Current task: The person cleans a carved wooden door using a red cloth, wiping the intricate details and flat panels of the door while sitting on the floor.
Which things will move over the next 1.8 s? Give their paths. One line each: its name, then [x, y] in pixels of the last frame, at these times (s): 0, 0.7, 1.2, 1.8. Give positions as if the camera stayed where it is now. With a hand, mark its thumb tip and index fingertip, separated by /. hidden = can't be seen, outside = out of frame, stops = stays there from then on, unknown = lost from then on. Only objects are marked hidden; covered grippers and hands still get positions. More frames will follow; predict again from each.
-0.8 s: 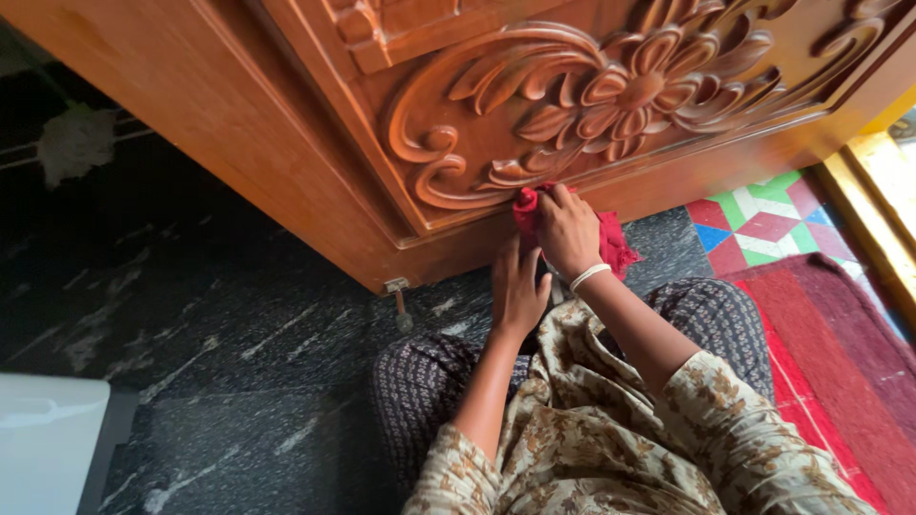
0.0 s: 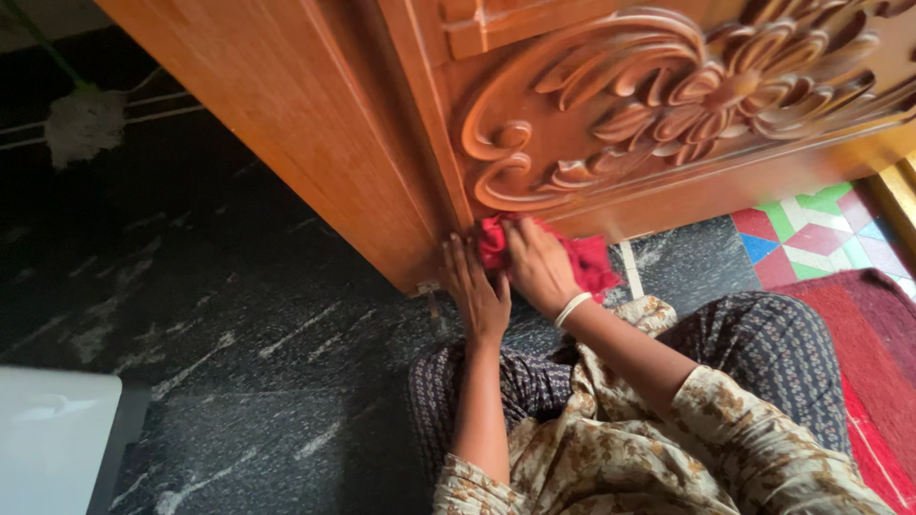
red cloth: [544, 255] [484, 261] [552, 261] [594, 299]
left hand: [502, 267]/[466, 236] [494, 275]/[454, 246] [551, 294]/[513, 257] [563, 287]/[568, 264]
right hand: [513, 259]/[505, 219] [488, 257]/[475, 234] [579, 242]/[556, 226] [661, 245]/[626, 233]

